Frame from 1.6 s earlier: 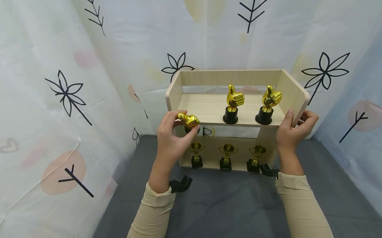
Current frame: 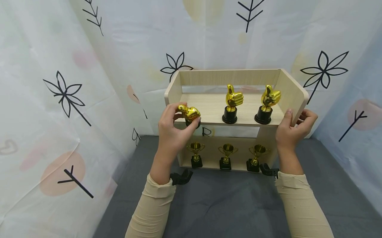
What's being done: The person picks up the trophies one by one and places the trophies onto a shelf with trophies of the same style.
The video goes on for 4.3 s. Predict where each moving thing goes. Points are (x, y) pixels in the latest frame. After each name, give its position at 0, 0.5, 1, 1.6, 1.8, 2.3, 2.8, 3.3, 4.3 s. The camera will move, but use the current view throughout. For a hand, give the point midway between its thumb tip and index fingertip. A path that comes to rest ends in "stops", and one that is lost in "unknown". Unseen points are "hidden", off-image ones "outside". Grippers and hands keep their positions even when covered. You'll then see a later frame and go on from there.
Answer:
gold thumbs-up trophy with black base: (191, 116) (190, 113) (190, 111) (191, 109) (192, 109) (192, 107) (193, 106) (194, 105) (197, 102)
left hand: (193, 112) (190, 109) (188, 106) (191, 104) (192, 103) (192, 101) (192, 100) (193, 99) (196, 95)

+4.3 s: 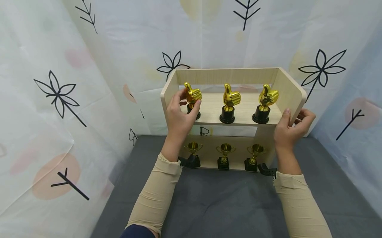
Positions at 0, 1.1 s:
left hand: (192, 95) (188, 104)

